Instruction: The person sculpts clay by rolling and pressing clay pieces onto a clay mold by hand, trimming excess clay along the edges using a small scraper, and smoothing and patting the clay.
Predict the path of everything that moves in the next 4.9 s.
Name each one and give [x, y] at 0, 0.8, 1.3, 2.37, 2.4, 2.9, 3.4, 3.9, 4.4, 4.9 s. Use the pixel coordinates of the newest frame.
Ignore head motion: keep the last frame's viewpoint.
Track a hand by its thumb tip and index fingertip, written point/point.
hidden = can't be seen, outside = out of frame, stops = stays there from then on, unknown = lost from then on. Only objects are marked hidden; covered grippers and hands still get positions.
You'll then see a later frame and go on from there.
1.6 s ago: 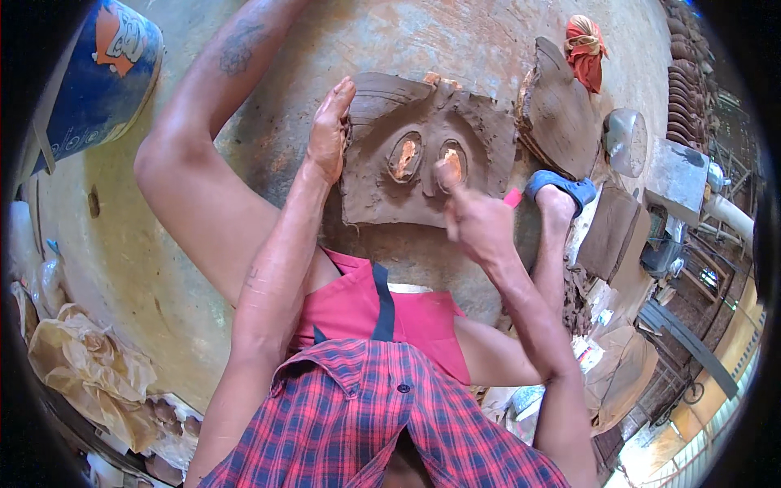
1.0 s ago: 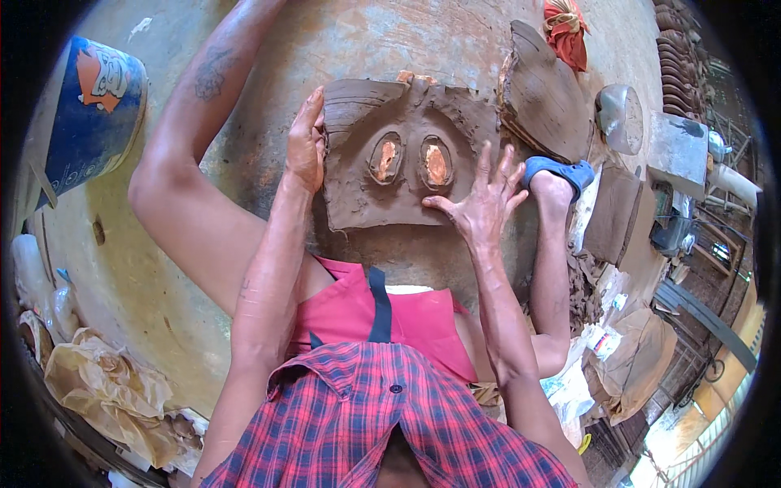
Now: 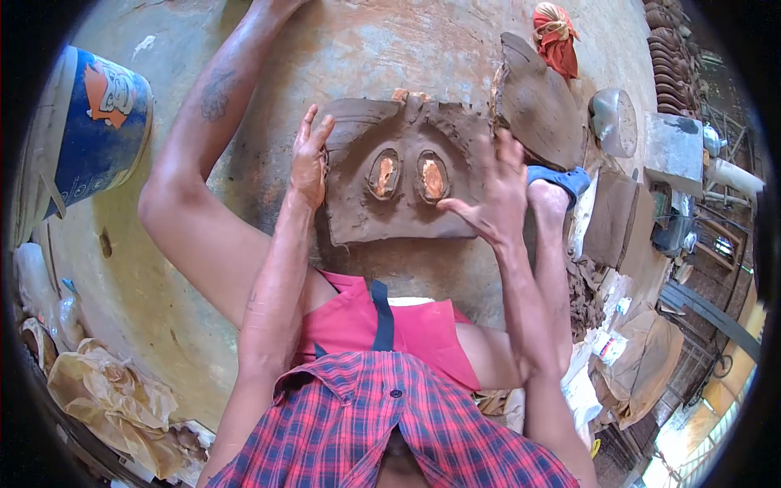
red plastic scraper: hidden [493, 223] [437, 109] [407, 136] [405, 138] [388, 152] [368, 170] [355, 191] [365, 224] [433, 199]
tapered clay offcut: hidden hidden hidden hidden hidden [353, 142] [347, 134] [315, 136] [300, 149] [526, 103]
left hand: [329, 114]/[321, 103] [338, 125]/[305, 108] [395, 117]/[390, 93] [394, 115]/[393, 101] [394, 115]/[393, 100] [394, 114]/[394, 102] [378, 99]/[377, 86] [320, 101]/[311, 82] [285, 109]/[272, 82] [480, 124]/[511, 54]
right hand: [461, 205]/[486, 145] [488, 219]/[497, 222] [437, 111]/[441, 107] [413, 128]/[408, 128] [411, 130]/[406, 130] [391, 146]/[387, 147] [372, 163]/[368, 166] [364, 185]/[361, 184] [383, 219]/[368, 215] [455, 188]/[457, 175]

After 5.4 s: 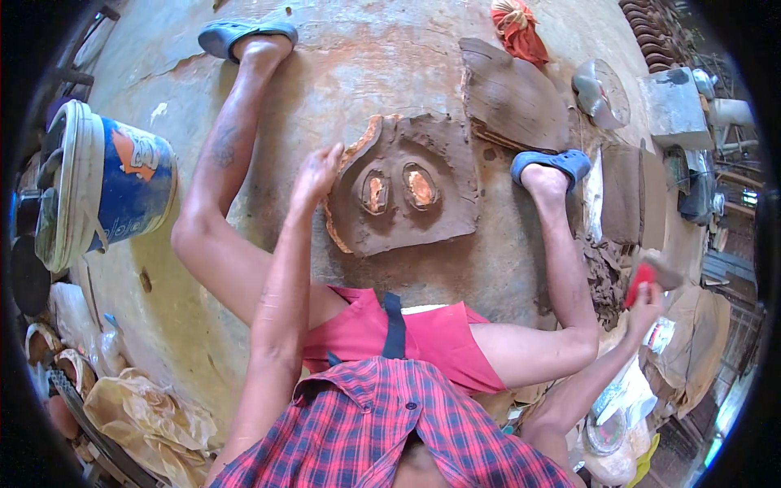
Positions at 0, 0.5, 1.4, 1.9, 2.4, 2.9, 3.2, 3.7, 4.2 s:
clay-lined leaf-shaped mold with two oval holes: [402, 185] [399, 208] [429, 207] stops
red plastic scraper: [639, 284] [554, 214] [436, 170] [408, 184] [399, 206] [406, 243] [414, 267] [420, 179] [398, 195]
curved clay offcut: hidden hidden hidden hidden [377, 189] [364, 202] [360, 205] [370, 218] [369, 219]
left hand: [338, 141]/[332, 146] [336, 223]/[345, 230] [406, 148]/[406, 127] [408, 151]/[411, 135] [412, 151]/[414, 132] [390, 158]/[391, 130] [374, 169]/[376, 138] [331, 202]/[329, 193] [375, 210]/[368, 186]
right hand: [645, 284]/[648, 283] [557, 211]/[556, 210] [441, 159]/[435, 164] [414, 173]/[410, 180] [403, 202]/[401, 208] [410, 238]/[412, 236] [416, 263]/[420, 262] [423, 182]/[425, 178] [410, 192]/[404, 185]

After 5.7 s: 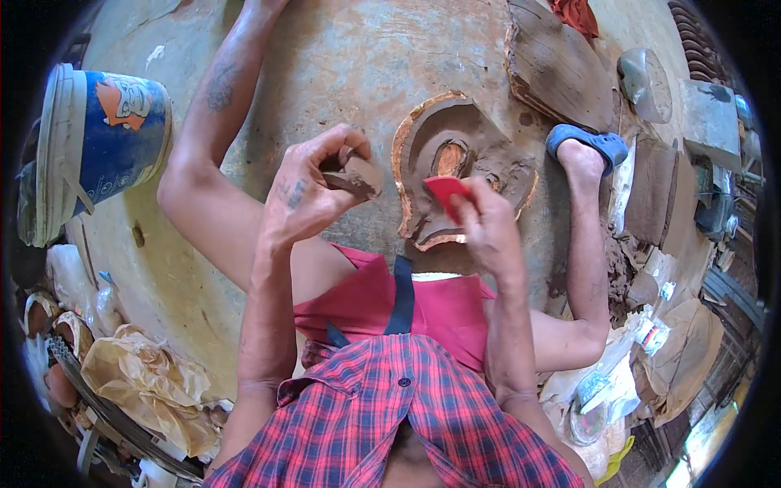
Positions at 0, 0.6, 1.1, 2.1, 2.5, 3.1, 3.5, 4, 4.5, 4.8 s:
clay-lined leaf-shaped mold with two oval holes: [464, 171] [464, 171] [458, 175] [447, 123] [439, 119] stops
red plastic scraper: [448, 195] [701, 304] [559, 146] [493, 229] [394, 134] [409, 150] [451, 181] [502, 214] [535, 231] [518, 241]
curved clay offcut: [355, 178] [711, 279] hidden hidden hidden hidden hidden hidden hidden hidden
thin clay trimming: hidden hidden hidden hidden hidden hidden [413, 189] [424, 205] [468, 216] [550, 231]
left hand: [372, 187]/[365, 162] [700, 341]/[718, 254] [394, 200]/[394, 208] [412, 23]/[403, 20] [417, 177]/[409, 179] [464, 185]/[459, 186] [452, 187]/[458, 182] [455, 217]/[451, 210] [468, 257]/[469, 234] [524, 239]/[533, 213]
right hand: [448, 208]/[450, 199] [689, 307]/[695, 298] [572, 142]/[571, 135] [495, 210]/[488, 209] [392, 139]/[391, 131] [407, 162]/[403, 154] [439, 186]/[444, 182] [494, 223]/[497, 212] [470, 217]/[468, 207] [556, 217]/[553, 207]

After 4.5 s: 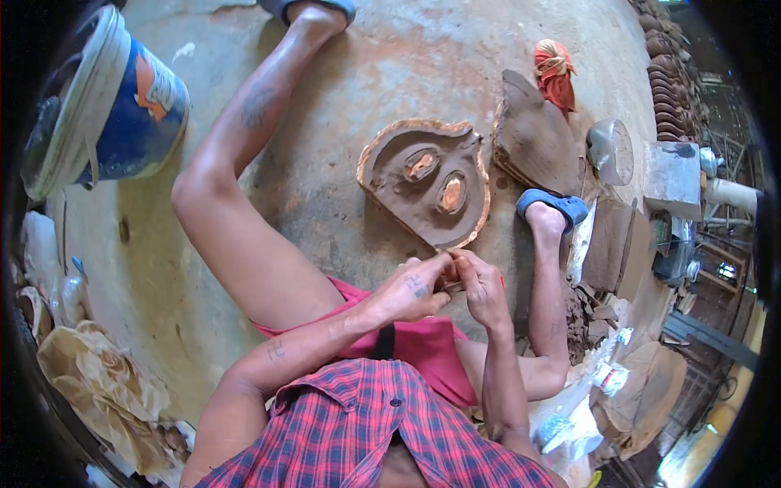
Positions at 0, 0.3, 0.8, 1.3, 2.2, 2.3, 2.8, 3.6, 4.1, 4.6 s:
clay-lined leaf-shaped mold with two oval holes: [431, 181] [431, 181] [415, 172] [417, 176] [413, 57] stops
red plastic scraper: [500, 281] [485, 289] [493, 286] stops
mold covered with a flat clay slab: [537, 138] [537, 138] [537, 138] [537, 138] [537, 138] [537, 142] [514, 147] [426, 227] stops
thin clay trimming: [449, 262] [517, 276] hidden hidden hidden hidden hidden hidden hidden hidden
left hand: [447, 297]/[448, 277] [496, 282]/[505, 261] [355, 142]/[342, 130] [345, 160]/[351, 169] [494, 126]/[471, 104] [517, 129]/[486, 109] [487, 139]/[470, 108] [350, 165]/[327, 140] [377, 115]/[351, 73] [377, 121]/[351, 74]
right hand: [452, 263]/[448, 256] [522, 265]/[520, 258] [599, 306]/[603, 309] [444, 233]/[430, 235] [575, 179]/[588, 189] [570, 174]/[583, 185] [538, 186]/[543, 195] [502, 231]/[519, 231] [458, 21]/[466, 26] [429, 34]/[433, 24]

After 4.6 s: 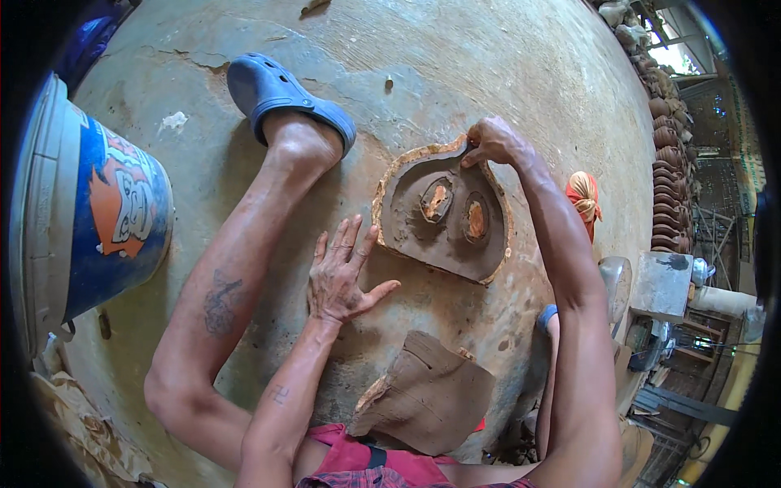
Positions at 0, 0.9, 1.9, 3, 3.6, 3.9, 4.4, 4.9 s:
mold covered with a flat clay slab: [426, 395] [426, 395] [426, 395] [428, 393] [419, 356] [429, 377] [428, 371] [438, 374]
left hand: [395, 286]/[374, 224] [392, 287]/[372, 226] [395, 274]/[372, 214] [394, 363]/[385, 326] [381, 286]/[385, 285] [418, 333]/[424, 313] [389, 334]/[387, 301] [390, 355]/[392, 324]
right hand: [467, 165]/[472, 147] [493, 118]/[487, 110] [607, 311]/[612, 308] [478, 400]/[494, 387] [488, 314]/[475, 311] [476, 342]/[490, 325] [491, 353]/[497, 333] [480, 367]/[497, 350]

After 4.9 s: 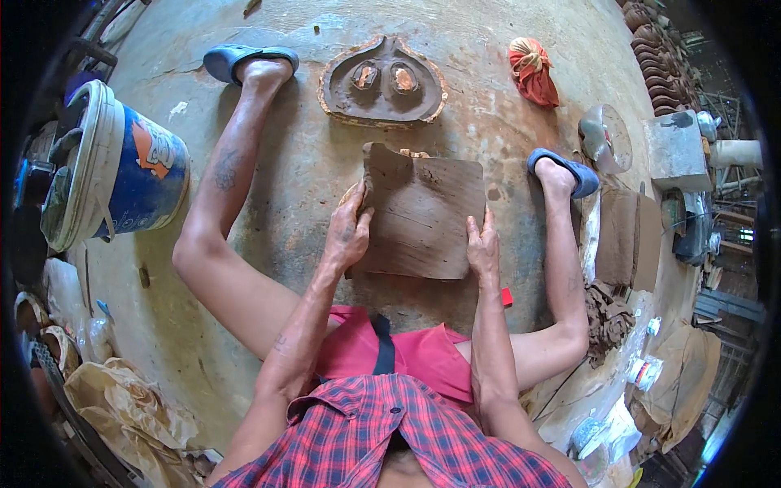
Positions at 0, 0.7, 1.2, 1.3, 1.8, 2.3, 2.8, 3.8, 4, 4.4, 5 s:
left hand: [368, 208]/[363, 180] [378, 212]/[369, 187] [371, 213]/[362, 186] [371, 218]/[363, 191] [361, 213]/[354, 188] [338, 183]/[346, 174] [320, 217]/[341, 206] [310, 222]/[333, 210] [311, 216]/[332, 201] [300, 191]/[327, 177] [304, 186]/[332, 175]
right hand: [471, 214]/[490, 201] [410, 197]/[426, 149] [401, 202]/[421, 149] [399, 219]/[422, 161] [373, 204]/[381, 182] [361, 208]/[369, 189] [322, 227]/[346, 174] [351, 167]/[408, 141] [341, 194]/[387, 143] [335, 211]/[358, 159] [346, 247]/[366, 187]

